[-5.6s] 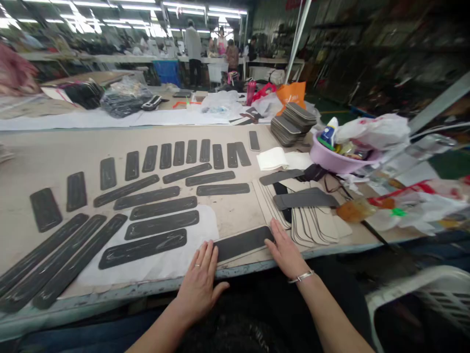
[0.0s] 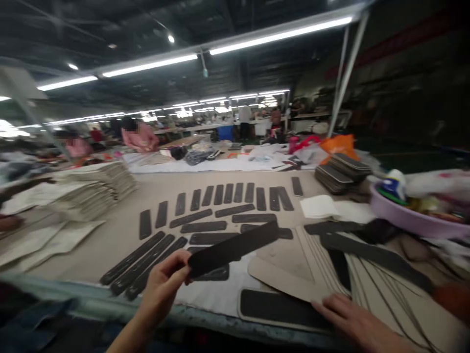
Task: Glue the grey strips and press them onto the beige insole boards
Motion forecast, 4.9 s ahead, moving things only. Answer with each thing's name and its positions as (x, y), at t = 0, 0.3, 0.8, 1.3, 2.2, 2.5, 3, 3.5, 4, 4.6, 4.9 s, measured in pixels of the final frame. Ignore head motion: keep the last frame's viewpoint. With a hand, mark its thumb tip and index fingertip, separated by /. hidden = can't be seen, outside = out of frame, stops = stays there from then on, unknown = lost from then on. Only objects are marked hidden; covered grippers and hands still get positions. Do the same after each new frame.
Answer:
dark grey strip: (234, 249) (239, 255) (281, 275) (285, 277) (284, 268) stops
beige insole board: (288, 278) (296, 277) (315, 282) (291, 276) stops
left hand: (194, 265)/(194, 267) (214, 267)/(211, 266) (257, 277)/(252, 278) (256, 272)/(252, 278) (255, 263)/(252, 269) (254, 264)/(251, 271) (254, 265)/(249, 267) (250, 272)/(254, 272) stops
right hand: (346, 326)/(322, 313) (338, 302)/(319, 295) (325, 268)/(316, 272) (325, 279)/(325, 280) (321, 272)/(324, 277) stops

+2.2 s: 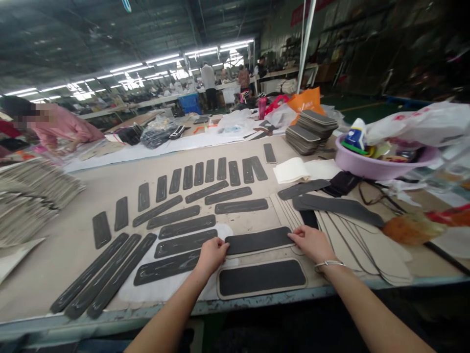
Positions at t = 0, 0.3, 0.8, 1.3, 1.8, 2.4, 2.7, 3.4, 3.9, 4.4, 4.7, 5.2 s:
dark grey strip: (258, 240) (259, 241) (257, 242) (259, 241) (256, 241) (256, 242) (257, 241) (264, 239) (255, 240) (267, 239) (265, 237) (262, 238)
beige insole board: (258, 251) (258, 251) (258, 251) (258, 251) (258, 251) (258, 251) (258, 251) (258, 251) (258, 251) (258, 251) (258, 251) (270, 249)
left hand: (229, 243)/(227, 250) (228, 245)/(226, 251) (228, 245)/(225, 247) (225, 253)/(230, 251) (227, 252)/(230, 252) (227, 252)/(230, 253) (226, 251)/(230, 253) (224, 253)/(229, 253) (225, 254)/(228, 251) (268, 253)/(259, 229) (259, 247)/(255, 228) (253, 247)/(252, 231)
right hand: (291, 234)/(295, 238) (291, 234)/(295, 238) (291, 234)/(295, 236) (290, 234)/(294, 238) (291, 233)/(294, 237) (292, 233)/(294, 237) (291, 233)/(294, 238) (233, 274)/(234, 243) (276, 252)/(276, 229) (275, 252)/(277, 230) (275, 252)/(277, 229) (299, 234)/(300, 218)

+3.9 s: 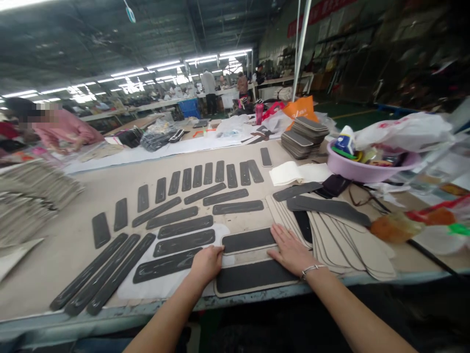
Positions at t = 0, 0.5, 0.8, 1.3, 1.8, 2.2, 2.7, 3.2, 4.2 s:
dark grey strip: (249, 240) (261, 239) (260, 237) (258, 238) (257, 243) (255, 275) (264, 271) (257, 274) (257, 274)
beige insole board: (250, 249) (250, 249) (250, 249) (264, 247) (267, 255) (261, 289) (268, 282) (258, 285) (258, 285)
beige insole board: hidden hidden hidden hidden hidden hidden hidden (343, 255) (289, 236)
left hand: (221, 253)/(224, 250) (260, 251)/(253, 229) (252, 246)/(249, 228) (247, 247)/(246, 231) (256, 245)/(244, 247) (253, 272)/(240, 271) (263, 290)/(259, 257) (259, 291)/(264, 263) (143, 295)/(151, 285)
right hand: (268, 251)/(269, 229) (268, 251)/(269, 230) (268, 250)/(270, 229) (289, 232)/(291, 218) (291, 231)/(286, 229) (290, 265)/(300, 274) (298, 257)/(308, 268) (322, 260)/(328, 244) (268, 229)/(275, 237)

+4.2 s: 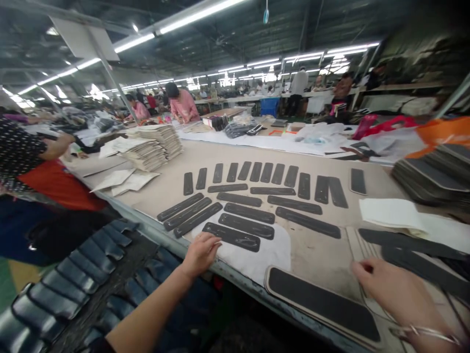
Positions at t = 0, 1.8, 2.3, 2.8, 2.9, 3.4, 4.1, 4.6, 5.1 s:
dark grey strip: (198, 219) (240, 247) (316, 273) (322, 254) (324, 254) (347, 249) (349, 241) (334, 246) (320, 256)
beige insole board: (382, 289) (326, 258) (334, 270) (334, 270) (334, 270) (323, 259) (329, 266) stops
left hand: (218, 245)/(222, 241) (219, 251)/(227, 245) (306, 268)/(300, 269) (294, 236)/(292, 240) (302, 236)/(298, 240) (342, 227)/(337, 228) (369, 226)/(362, 226) (314, 225)/(311, 228) (291, 234)/(287, 238)
right hand: (355, 263)/(361, 277) (372, 280)/(358, 266) (395, 282)/(375, 277) (392, 283)/(392, 289) (390, 280)/(385, 284) (366, 282)/(372, 272) (379, 271)/(376, 279) (396, 281)/(393, 285) (385, 285)/(379, 288)

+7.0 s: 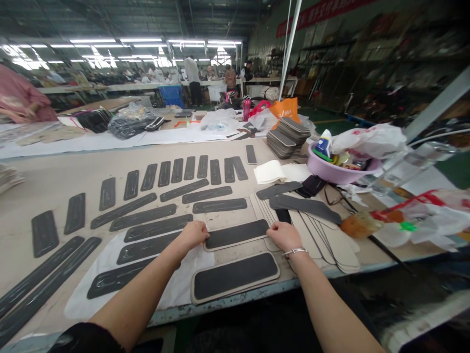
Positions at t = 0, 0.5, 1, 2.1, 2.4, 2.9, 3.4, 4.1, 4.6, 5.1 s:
dark grey strip: (236, 234) (236, 234) (237, 234) (237, 235) (238, 239) (242, 275) (247, 275) (243, 279) stops
beige insole board: (238, 243) (238, 243) (238, 243) (238, 244) (239, 250) (243, 290) (249, 286) (244, 292) stops
beige insole board: hidden hidden hidden hidden hidden hidden hidden (304, 247) (298, 240) (298, 241)
left hand: (206, 235)/(204, 240) (207, 236)/(205, 240) (206, 236)/(206, 234) (205, 235)/(208, 233) (207, 236)/(207, 231) (205, 273)/(200, 264) (219, 279)/(222, 258) (235, 294)/(233, 262) (238, 303)/(229, 263) (237, 304)/(228, 264)
right hand: (271, 232)/(271, 235) (271, 232)/(272, 236) (276, 229)/(276, 232) (264, 232)/(262, 214) (266, 232)/(270, 210) (271, 254)/(280, 257) (265, 253)/(269, 238) (306, 258)/(300, 236) (318, 260)/(296, 250) (313, 256)/(290, 246)

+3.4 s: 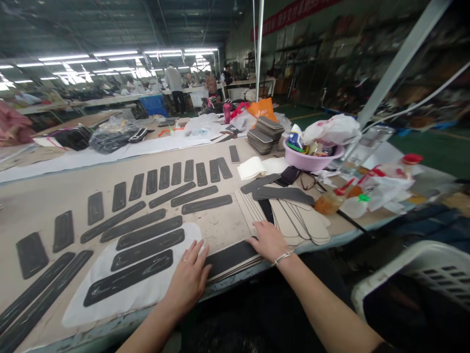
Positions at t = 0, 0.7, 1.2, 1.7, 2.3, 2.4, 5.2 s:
beige insole board: hidden (279, 228) (278, 224) (277, 225) (248, 217) (244, 217) (211, 237)
left hand: (206, 266)/(208, 249) (223, 278)/(219, 251) (223, 282)/(215, 252) (223, 283)/(214, 253) (221, 281)/(214, 252) (219, 282)/(213, 252) unknown
right hand: (247, 238)/(250, 225) (281, 237)/(275, 220) (296, 239)/(276, 234) (290, 235)/(270, 231) (237, 225)/(234, 205) (229, 227)/(227, 207) (228, 222)/(224, 220)

